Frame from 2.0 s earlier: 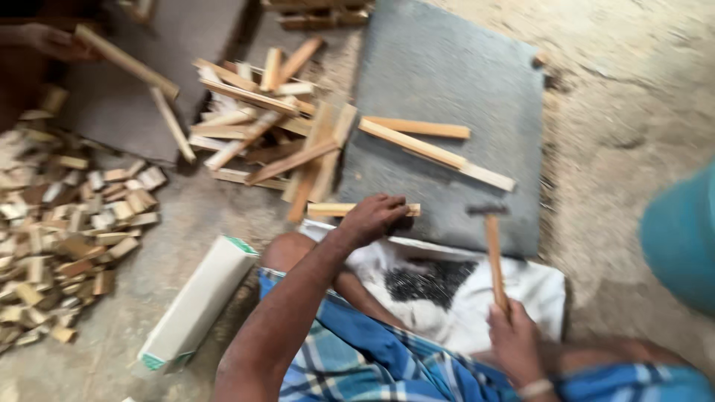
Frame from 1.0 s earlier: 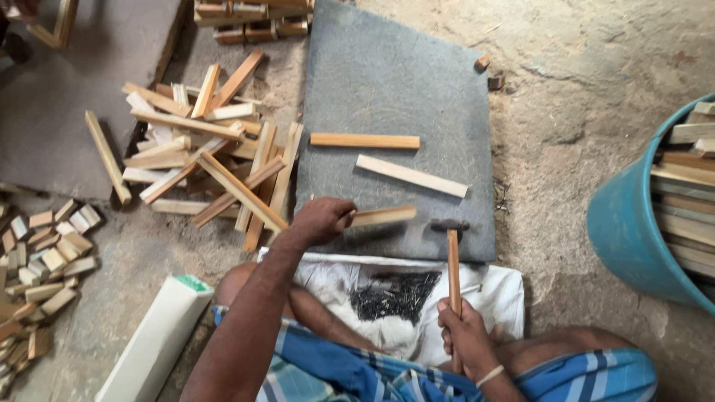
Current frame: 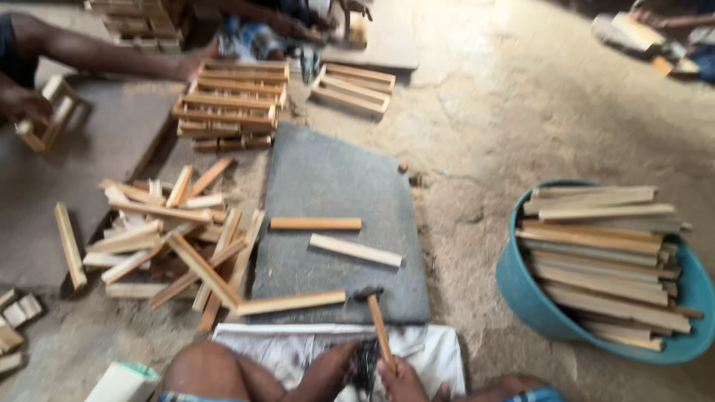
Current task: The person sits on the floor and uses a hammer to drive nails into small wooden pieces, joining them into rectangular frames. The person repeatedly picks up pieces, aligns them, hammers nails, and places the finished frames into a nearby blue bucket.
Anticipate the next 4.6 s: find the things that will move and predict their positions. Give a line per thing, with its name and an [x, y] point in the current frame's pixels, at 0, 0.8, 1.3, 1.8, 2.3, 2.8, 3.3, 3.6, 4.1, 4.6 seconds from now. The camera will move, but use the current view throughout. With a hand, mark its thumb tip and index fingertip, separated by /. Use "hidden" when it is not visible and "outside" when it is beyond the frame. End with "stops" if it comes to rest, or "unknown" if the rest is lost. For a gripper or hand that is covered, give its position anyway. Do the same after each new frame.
hammer with wooden handle: [378, 324] [393, 312] [388, 290] [421, 298] [404, 293] [399, 300] [394, 296] [388, 300] [390, 304] [398, 303]
yellow striped wooden slat: [204, 271] [204, 271] [204, 271] [204, 271] [204, 271] [204, 271] [179, 224] [211, 256] stops
pale yellow wooden slat: [292, 303] [300, 284] [301, 271] [298, 270] [302, 267] [315, 263] [302, 265] stops
left hand: [351, 366]/[358, 346] [344, 273]/[348, 262] [345, 270]/[347, 258] [338, 270]/[339, 252] [347, 263]/[351, 250] [273, 271]/[258, 265] [203, 256]/[184, 239] [314, 304]/[317, 289] [359, 337]/[365, 329] [350, 316]/[344, 308]
right hand: [378, 358]/[378, 362] [391, 340]/[390, 350] [392, 331]/[399, 325] [410, 340]/[417, 329] [404, 332]/[407, 337] [399, 335]/[401, 347] stops

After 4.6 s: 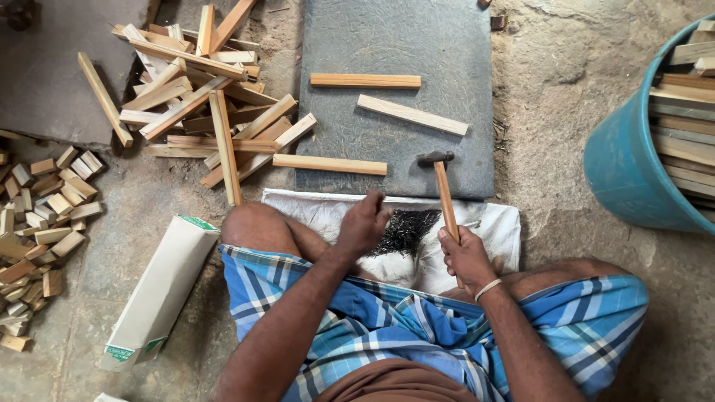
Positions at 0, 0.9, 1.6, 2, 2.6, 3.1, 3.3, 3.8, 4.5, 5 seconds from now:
hammer with wooden handle: [445, 200] [443, 198] [455, 187] [420, 185] [458, 205] [459, 205] [460, 206] [434, 214] [440, 209] [439, 207]
pale yellow wooden slat: [330, 164] [327, 159] [323, 158] [324, 161] [183, 108] stops
whitish wooden slat: [412, 115] [412, 115] [412, 115] [412, 115] [412, 115] [416, 121] [382, 150] [339, 176] [339, 176] [334, 173]
left hand: [390, 211]/[383, 202] [378, 166]/[381, 148] [372, 165]/[376, 145] [370, 173]/[376, 152] [348, 131]/[340, 103] [383, 130]/[381, 144] [357, 160]/[354, 162] [412, 250]/[415, 243] [390, 199]/[394, 190] [358, 177]/[362, 169]
right hand: [438, 233]/[440, 242] [436, 233]/[436, 241] [452, 237]/[463, 224] [436, 231]/[443, 224] [450, 240]/[442, 247] [450, 234]/[444, 246] [450, 233]/[445, 242] [435, 247]/[436, 262] [432, 242]/[434, 251] [431, 240]/[433, 251]

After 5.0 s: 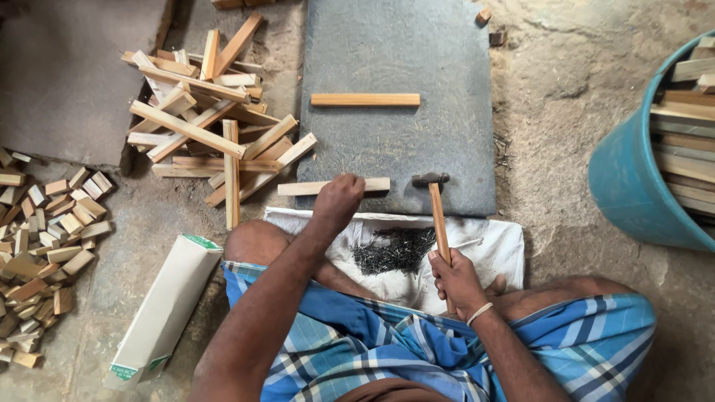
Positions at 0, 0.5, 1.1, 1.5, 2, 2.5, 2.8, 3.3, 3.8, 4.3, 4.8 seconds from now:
hammer with wooden handle: [438, 219] [434, 210] [470, 219] [435, 203] [445, 214] [434, 218] [433, 217] [429, 216] [430, 212] [419, 210] [425, 204]
whitish wooden slat: [333, 186] [328, 184] [328, 181] [325, 183] [345, 185] [329, 187] [329, 187] [329, 187] [322, 184] [319, 188] [316, 189]
left hand: [358, 189]/[362, 181] [385, 182]/[382, 166] [375, 181]/[374, 155] [380, 184]/[388, 163] [312, 176]/[289, 166] [406, 255]/[408, 251] [399, 246]/[402, 241] [375, 198]/[377, 184] [373, 181]/[375, 163] [370, 183]/[368, 165] [364, 192]/[368, 170]
right hand: [431, 253]/[433, 263] [435, 249]/[441, 255] [455, 254]/[462, 243] [438, 249]/[447, 247] [437, 249]/[439, 259] [431, 253]/[430, 259] [427, 255]/[428, 258] [426, 252]/[426, 256] [427, 246]/[428, 254] [430, 250]/[441, 242] [435, 250]/[446, 246]

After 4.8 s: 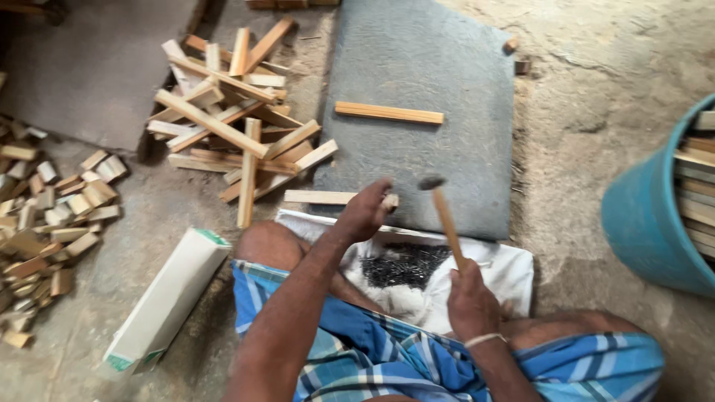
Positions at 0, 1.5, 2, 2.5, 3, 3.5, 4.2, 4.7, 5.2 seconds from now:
hammer with wooden handle: [447, 224] [476, 229] [447, 242] [463, 242] [451, 242] [453, 242] [437, 234] [438, 230] [476, 240]
whitish wooden slat: [340, 199] [195, 108] stops
orange wooden slat: [389, 113] [379, 196] [356, 197] [356, 197] [356, 197] [344, 197] [341, 195] [345, 196] [361, 176]
left hand: [385, 206]/[392, 184] [355, 203]/[354, 193] [426, 279]/[431, 273] [416, 276]/[422, 271] [393, 233]/[392, 229] [397, 196]/[400, 185] [395, 198]/[398, 186] [389, 203]/[392, 179] [321, 154]/[315, 150]
right hand: [453, 272]/[464, 269] [467, 268]/[466, 279] [450, 282]/[450, 290] [455, 276]/[457, 285] [446, 281]/[448, 287] [448, 278]/[447, 283] [448, 275]/[460, 273] [453, 275]/[464, 274] [468, 277]/[467, 289]

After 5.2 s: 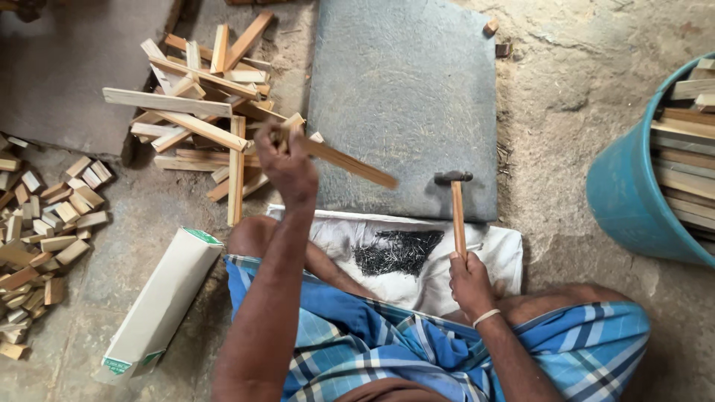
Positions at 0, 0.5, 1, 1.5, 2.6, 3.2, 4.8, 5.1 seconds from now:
hammer with wooden handle: [458, 217] [430, 225] [449, 228] [447, 227] [415, 199] [419, 195] [481, 258] [481, 258]
orange wooden slat: [341, 160] [334, 184] [334, 184] [334, 184] [325, 183] [330, 179] [148, 125] [148, 125]
left hand: [299, 139]/[293, 136] [400, 237]/[401, 229] [405, 259]/[407, 256] [387, 199]/[391, 194] [385, 184]/[382, 167] [373, 191]/[379, 162] [308, 214]/[301, 188] [306, 209]/[301, 182]
right hand: [452, 253]/[452, 265] [435, 259]/[437, 270] [439, 258]/[440, 269] [436, 257]/[437, 267] [434, 250]/[445, 244] [441, 247]/[445, 250] [689, 215]/outside outside

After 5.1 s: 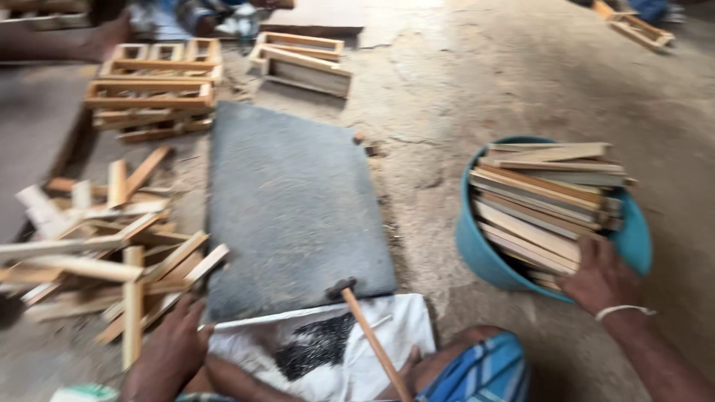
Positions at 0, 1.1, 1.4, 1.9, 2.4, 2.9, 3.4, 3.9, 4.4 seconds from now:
hammer with wooden handle: [370, 334] [370, 334] [370, 334] [307, 325] [344, 328] [349, 323] [327, 340] [337, 328] [329, 315]
bunch of wooden slats: hidden [369, 259] [268, 261] [257, 262] [255, 243] stops
orange and cream wooden slat: hidden hidden hidden [255, 290] [277, 269] [239, 306] [239, 306] [242, 304] [233, 297]
left hand: [211, 327]/[204, 299] [248, 325]/[243, 308] [273, 351]/[278, 331] [272, 322]/[274, 308] [268, 274]/[272, 272] [289, 318]/[288, 307] [319, 360]/[323, 355] [290, 293]/[293, 282] [291, 278]/[291, 266]
right hand: [558, 280]/[580, 239] [389, 310]/[404, 278] [303, 273]/[306, 250] [346, 326]/[364, 285] [362, 352]/[368, 333] [364, 342]/[363, 341] [345, 358]/[343, 345] [356, 348]/[354, 340] [350, 340]/[350, 337]

